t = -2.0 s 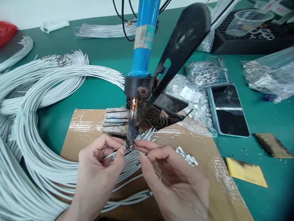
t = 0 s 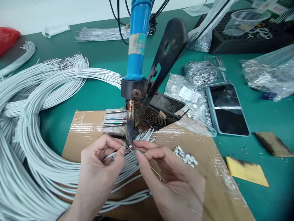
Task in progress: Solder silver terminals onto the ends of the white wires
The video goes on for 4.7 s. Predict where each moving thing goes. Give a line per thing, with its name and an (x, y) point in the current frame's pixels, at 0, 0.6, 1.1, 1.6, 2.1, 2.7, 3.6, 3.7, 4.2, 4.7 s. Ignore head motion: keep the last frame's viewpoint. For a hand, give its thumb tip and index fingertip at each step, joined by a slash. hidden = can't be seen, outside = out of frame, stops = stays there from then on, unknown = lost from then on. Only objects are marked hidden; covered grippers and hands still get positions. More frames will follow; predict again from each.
white wire: (109, 157) (109, 156) (108, 157) (109, 157) (109, 157) (109, 157) (109, 158) (109, 158) (111, 163) (114, 202)
small silver terminal: (130, 147) (130, 147) (130, 148) (130, 148) (130, 147) (130, 148) (130, 149) (129, 149) (131, 153) (140, 193)
thin solder wire: (165, 182) (165, 181) (165, 182) (164, 182) (164, 181) (163, 181) (162, 184) (162, 184) (171, 186) outside
left hand: (126, 149)/(122, 153) (127, 150)/(123, 153) (125, 150)/(123, 153) (125, 149)/(123, 152) (126, 151)/(124, 153) (125, 151)/(123, 154) (126, 150)/(123, 154) (125, 151)/(122, 155) (128, 155)/(124, 161) (138, 200)/(129, 205)
right hand: (139, 151)/(140, 164) (139, 151)/(140, 164) (139, 153)/(140, 164) (137, 152)/(138, 163) (138, 153)/(139, 163) (137, 153)/(137, 162) (136, 151)/(134, 159) (136, 152)/(134, 160) (145, 152)/(146, 159) (273, 172)/(275, 182)

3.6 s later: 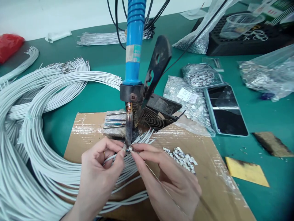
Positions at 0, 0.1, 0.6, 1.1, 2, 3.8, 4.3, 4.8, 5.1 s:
white wire: (109, 158) (110, 158) (112, 163) (115, 201) (103, 213) hidden hidden hidden hidden
small silver terminal: (130, 149) (129, 149) (131, 154) (140, 193) hidden hidden hidden hidden hidden
thin solder wire: (161, 183) (161, 183) (169, 185) outside (201, 182) hidden outside outside outside
yellow sponge pad: (247, 171) (247, 171) (247, 171) (247, 171) (149, 154) (275, 180) stops
bunch of white wires with terminals: (129, 200) (129, 200) (129, 200) (129, 200) (129, 200) (132, 207) outside hidden hidden
left hand: (126, 151)/(124, 154) (125, 151)/(123, 155) (128, 156)/(124, 162) (138, 199)/(130, 204) (118, 203)/(122, 217) (113, 190)/(121, 190) outside (100, 186)/(107, 185) (99, 184)/(106, 182)
right hand: (136, 152)/(133, 159) (135, 152)/(134, 160) (145, 152)/(145, 159) (273, 172)/(275, 182) (156, 152)/(162, 150) unknown

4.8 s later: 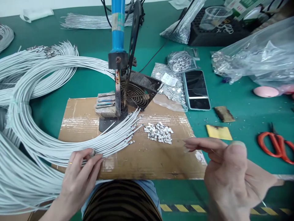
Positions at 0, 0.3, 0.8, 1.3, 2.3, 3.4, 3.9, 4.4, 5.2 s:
thin solder wire: (239, 175) (217, 172) (208, 171) (197, 168) (152, 165) (155, 165) (148, 173) (169, 158) (153, 166)
white wire: hidden hidden (95, 159) (125, 179) (107, 158) (107, 163) (108, 159) stops
small silver terminal: hidden hidden hidden (160, 139) (122, 152) (123, 158) (121, 150) (140, 147) (123, 154)
left hand: (96, 157)/(102, 155) (95, 157)/(101, 154) (94, 160)/(98, 158) (126, 177)/(130, 185) (119, 151)/(115, 162) (122, 157)/(116, 167) (120, 148)/(118, 156) (124, 152)/(119, 154) (124, 151)/(118, 155)
right hand: (230, 141)/(188, 141) (200, 140)/(172, 144) (188, 141)/(165, 146) (163, 141)/(160, 145) (123, 151)/(117, 150) (122, 158)/(124, 165) (124, 154)/(115, 155) (139, 144)/(135, 146) (123, 155)/(121, 156)

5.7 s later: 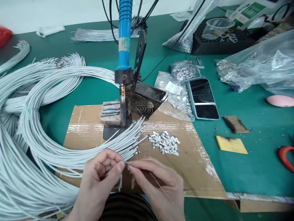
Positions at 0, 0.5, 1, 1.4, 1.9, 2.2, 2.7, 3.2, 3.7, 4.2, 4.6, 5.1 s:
thin solder wire: (160, 186) (153, 192) (165, 178) (161, 177) (160, 175) (160, 174) (159, 172) (156, 167) (156, 165) (151, 158) (155, 156) (155, 155)
white wire: (110, 171) (111, 171) (111, 172) (110, 171) (111, 167) (111, 165) (112, 161) (111, 157) (108, 148) (109, 140) (109, 137) (109, 136)
small silver terminal: (128, 166) (127, 165) (136, 162) (129, 164) (128, 163) (128, 161) (128, 158) (126, 154) (124, 141) (125, 133) (124, 130) (125, 129)
left hand: (131, 159)/(122, 167) (132, 159)/(121, 168) (132, 165)/(123, 170) (129, 166)/(123, 170) (129, 164)/(123, 167) (127, 162)/(124, 166) (127, 156)/(124, 162) (124, 152)/(122, 158) (123, 143)/(118, 147) (121, 132)/(121, 138) (120, 129)/(120, 134) (120, 128)/(119, 132)
right hand: (130, 166)/(126, 168) (132, 170)/(125, 166) (137, 159)/(134, 161) (131, 160)/(127, 161) (130, 159)/(125, 158) (130, 158)/(126, 157) (130, 156)/(126, 153) (129, 151)/(124, 150) (146, 142)/(141, 153) (135, 139)/(136, 147) (134, 135)/(137, 144) (134, 134)/(137, 143)

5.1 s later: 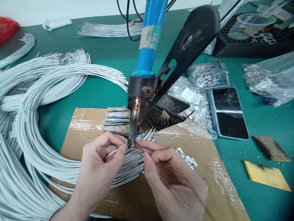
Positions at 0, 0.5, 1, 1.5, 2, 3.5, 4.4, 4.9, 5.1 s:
left hand: (126, 143)/(125, 150) (126, 144)/(125, 151) (126, 144)/(125, 151) (127, 145)/(126, 152) (125, 146)/(125, 152) (126, 146)/(126, 152) (126, 145)/(126, 153) (127, 148)/(125, 152) (128, 150)/(126, 154)

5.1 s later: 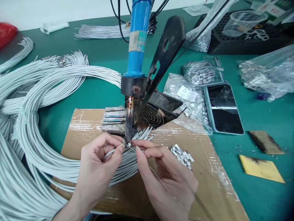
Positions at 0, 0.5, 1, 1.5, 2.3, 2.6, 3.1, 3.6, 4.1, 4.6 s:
thin solder wire: (165, 185) (164, 185) (163, 186) (161, 185) (159, 187) (177, 185) outside (211, 216) (206, 208) (214, 211)
white wire: (108, 153) (108, 154) (109, 153) (108, 155) (109, 155) (112, 168) (109, 213) outside outside hidden
small silver terminal: (129, 145) (129, 145) (128, 145) (129, 146) (128, 146) (132, 157) (138, 184) (144, 214) hidden hidden
white wire: hidden hidden hidden hidden hidden hidden hidden hidden (108, 185) (139, 208)
small silver terminal: hidden hidden hidden hidden hidden hidden hidden (166, 163) (168, 166) (164, 172)
left hand: (125, 147)/(123, 151) (122, 143)/(124, 150) (125, 147)/(124, 151) (126, 149)/(125, 150) (123, 145)/(123, 152) (126, 156)/(124, 165) (115, 200)/(125, 195) (107, 200)/(111, 205) (103, 187)/(110, 187) (143, 197)/(145, 217)
right hand: (137, 151)/(139, 162) (136, 151)/(139, 162) (134, 151)/(137, 160) (137, 148)/(136, 158) (137, 150)/(135, 160) (157, 146)/(154, 152) (262, 181)/(203, 168) (171, 166)/(168, 164) (173, 165)/(170, 165) (167, 173)/(167, 171)

